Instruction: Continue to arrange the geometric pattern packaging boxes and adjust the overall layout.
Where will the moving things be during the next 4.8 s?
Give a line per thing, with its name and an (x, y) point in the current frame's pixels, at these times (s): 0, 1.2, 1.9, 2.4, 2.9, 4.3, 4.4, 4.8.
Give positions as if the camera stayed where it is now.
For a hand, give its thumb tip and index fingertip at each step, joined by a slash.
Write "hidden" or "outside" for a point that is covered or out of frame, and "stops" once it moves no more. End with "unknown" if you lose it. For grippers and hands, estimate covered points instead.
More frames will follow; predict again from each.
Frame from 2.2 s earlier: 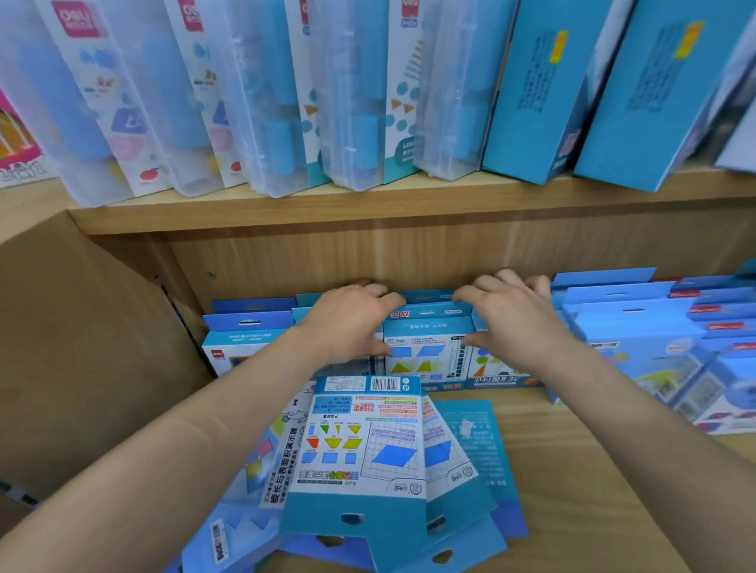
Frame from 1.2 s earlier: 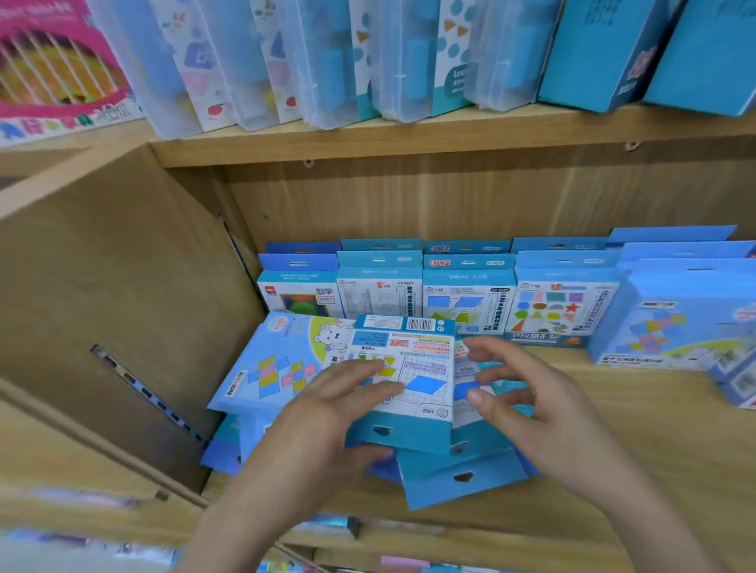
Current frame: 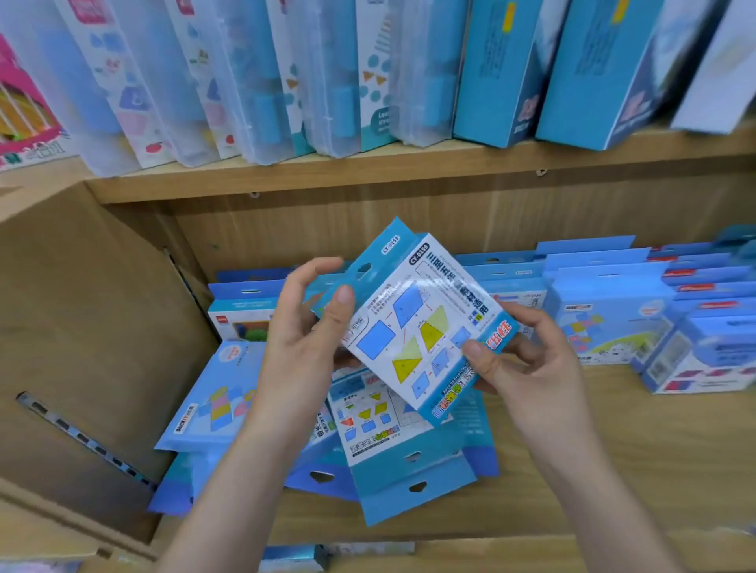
teal box with blue and yellow polygons: (416, 321) (692, 429) (688, 342) (503, 283) (433, 328) (436, 329) (430, 350) (430, 350)
teal box with blue and yellow polygons: (384, 425) (384, 425) (384, 425) (402, 417) (430, 435) stops
left hand: (354, 291)/(351, 267) (600, 414)/(624, 381) (484, 378)/(450, 313) (405, 407)/(408, 376) (440, 419)/(423, 371) (391, 327)/(378, 299) (382, 332)/(372, 314) (445, 551)/(424, 450)
right hand: (467, 349)/(491, 311) (669, 399)/(684, 336) (656, 318)/(682, 288) (512, 283)/(527, 260) (453, 332)/(459, 313) (474, 332)/(468, 301) (487, 348)/(478, 320) (484, 445)/(464, 408)

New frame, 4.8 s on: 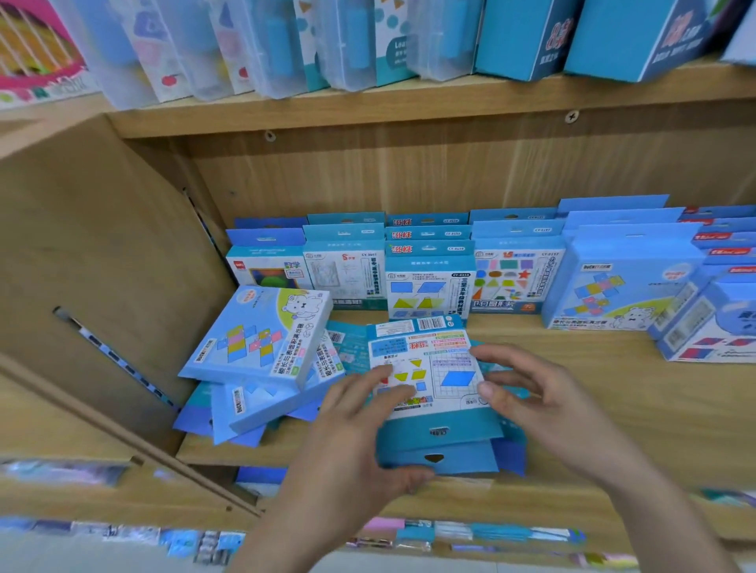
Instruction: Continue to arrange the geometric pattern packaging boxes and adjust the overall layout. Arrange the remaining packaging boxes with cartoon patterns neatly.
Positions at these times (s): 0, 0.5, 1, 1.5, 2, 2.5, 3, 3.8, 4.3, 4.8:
teal box with blue and yellow polygons: (428, 378) (452, 335) (508, 330) (564, 285) (541, 246) (462, 282) (440, 302) (430, 302) (430, 295) (430, 295)
blue box with multicolored geometric shapes: (443, 457) (443, 457) (443, 457) (440, 408) (499, 399) (594, 408) stops
teal and purple box with green disc window: (510, 439) (510, 439) (510, 439) (510, 439) (548, 390) hidden hidden (558, 415) stops
teal and purple box: (340, 354) (340, 354) (340, 354) (340, 354) (340, 354) (340, 354) (345, 403) (349, 411) stops
left hand: (436, 479)/(423, 391) (387, 332)/(410, 314) (460, 349)/(443, 276) (444, 416)/(431, 356) (514, 419)/(504, 373) (492, 393)/(496, 383) (400, 366)/(391, 344) (404, 304)/(390, 278) (379, 307)/(375, 292) (231, 372)/(199, 348)
right hand: (481, 388)/(465, 355) (469, 365)/(473, 313) (572, 318)/(558, 294) (600, 282)/(630, 237) (577, 264)/(602, 230) (490, 282)/(504, 242) (462, 298)/(469, 259) (447, 307)/(448, 281) (467, 306)/(489, 251) (293, 367)/(285, 327)

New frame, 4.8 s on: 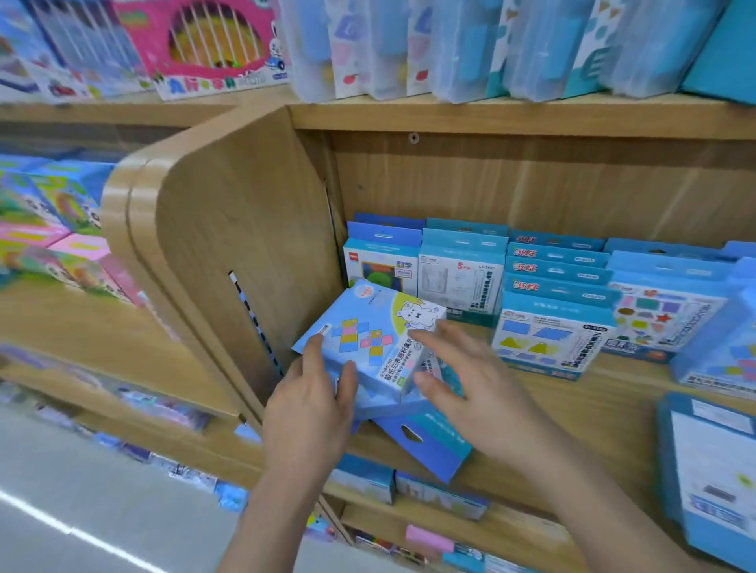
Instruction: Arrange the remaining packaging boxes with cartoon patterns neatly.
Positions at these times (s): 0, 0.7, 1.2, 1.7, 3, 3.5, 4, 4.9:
blue box with multicolored geometric shapes: (715, 473) (715, 473) (715, 473) (715, 473) (715, 473) (715, 473) (715, 473) outside
light blue cartoon bear box: (369, 336) (396, 310) (501, 324) outside outside outside outside outside
left hand: (349, 358)/(320, 329) (338, 329)/(313, 285) (415, 315)/(401, 260) (668, 384)/outside outside outside outside outside
right hand: (413, 366)/(406, 325) (466, 318)/(472, 266) (599, 369)/(590, 316) outside outside outside outside outside

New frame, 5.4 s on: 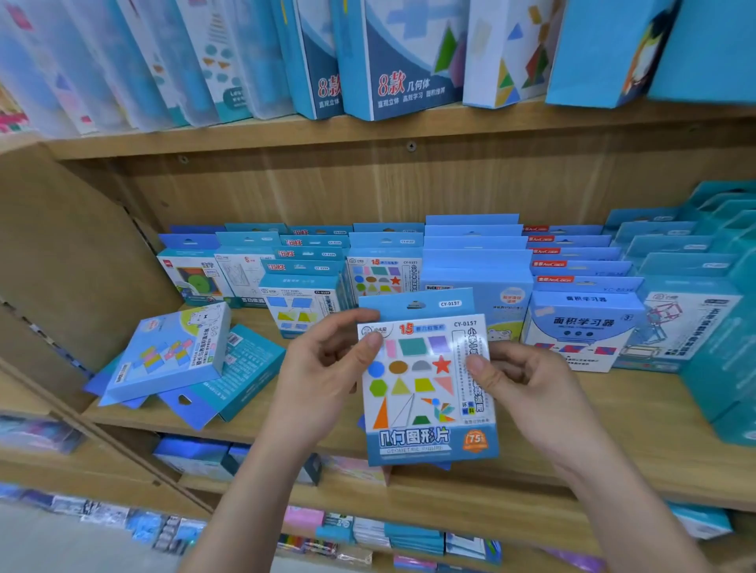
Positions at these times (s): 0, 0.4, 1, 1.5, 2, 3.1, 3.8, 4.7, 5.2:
blue box with multicolored geometric shapes: (426, 378) (410, 378) (349, 314) (370, 297) (378, 288) (383, 284) stops
teal and purple box with green disc window: (478, 395) (478, 395) (478, 395) (478, 395) (478, 395) (478, 395) (410, 382) (431, 409) (236, 335)
left hand: (379, 340)/(380, 320) (384, 390)/(368, 331) (315, 329)/(317, 269) (282, 292)/(298, 245) (282, 293)/(296, 249) (278, 306)/(270, 257) (387, 396)/(405, 389) (403, 387)/(412, 365) (204, 342)/(179, 321)
right hand: (467, 358)/(459, 351) (448, 371)/(450, 335) (344, 310)/(337, 259) (369, 282)/(358, 234) (381, 273)/(375, 243) (396, 302)/(401, 270) (413, 449)/(452, 382) (461, 395)/(473, 362) (274, 340)/(246, 283)

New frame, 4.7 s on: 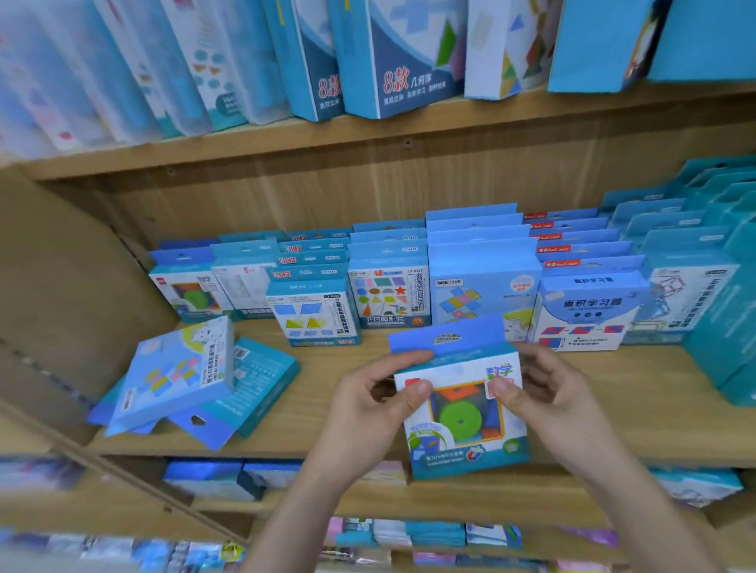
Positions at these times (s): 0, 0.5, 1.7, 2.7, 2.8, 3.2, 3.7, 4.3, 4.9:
teal and purple box with green disc window: (461, 402) (289, 349) (186, 296) (191, 298) (189, 297) (190, 296) (190, 298) (183, 298) (183, 298)
light blue cartoon bear box: (174, 372) (174, 372) (219, 386) (211, 392) (211, 392) (211, 392) (211, 392) (207, 387) (216, 360)
left hand: (432, 383)/(438, 360) (219, 359)/(192, 340) (156, 368)/(174, 343) (179, 300)/(159, 262) (179, 299)/(158, 262) (180, 298)/(161, 262) (160, 304)/(155, 274) (170, 430)/(168, 384) (151, 349)/(119, 309)
right hand: (486, 384)/(494, 351) (293, 350)/(263, 294) (169, 286)/(177, 260) (179, 307)/(175, 283) (180, 305)/(173, 281) (183, 294)/(172, 269) (189, 315)/(187, 289) (233, 388)/(238, 362) (192, 406)/(269, 352)

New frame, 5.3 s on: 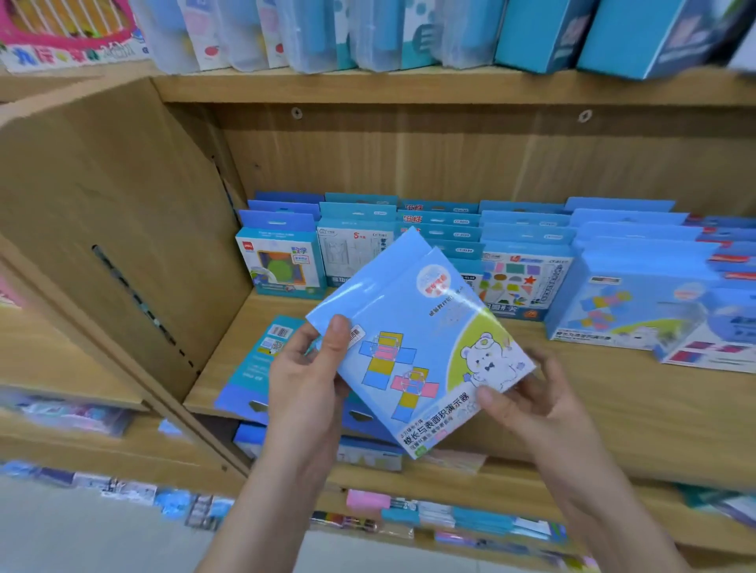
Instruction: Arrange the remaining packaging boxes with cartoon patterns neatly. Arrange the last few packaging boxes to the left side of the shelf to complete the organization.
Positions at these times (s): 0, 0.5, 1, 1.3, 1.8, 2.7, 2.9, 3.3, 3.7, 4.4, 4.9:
light blue cartoon bear box: (423, 345) (490, 384) (552, 385) (614, 399) (606, 321) (641, 313) (656, 312) (646, 313) stops
left hand: (347, 321)/(351, 321) (463, 375)/(442, 350) (520, 351)/(528, 356) (583, 396)/(580, 356) (579, 317)/(581, 287) (608, 304)/(587, 260) (622, 306)/(636, 252) (620, 309)/(628, 257) (608, 322)/(624, 271) (565, 350)/(564, 333) (356, 459)/(370, 398)
right hand: (473, 400)/(500, 338) (543, 436)/(560, 383) (611, 420)/(621, 379) (681, 404)/(680, 372) outside (749, 304)/(736, 262) (735, 304)/(741, 254) (713, 303)/(718, 273) (711, 304)/(718, 276) (739, 324)/(738, 292) (485, 412)/(477, 397)

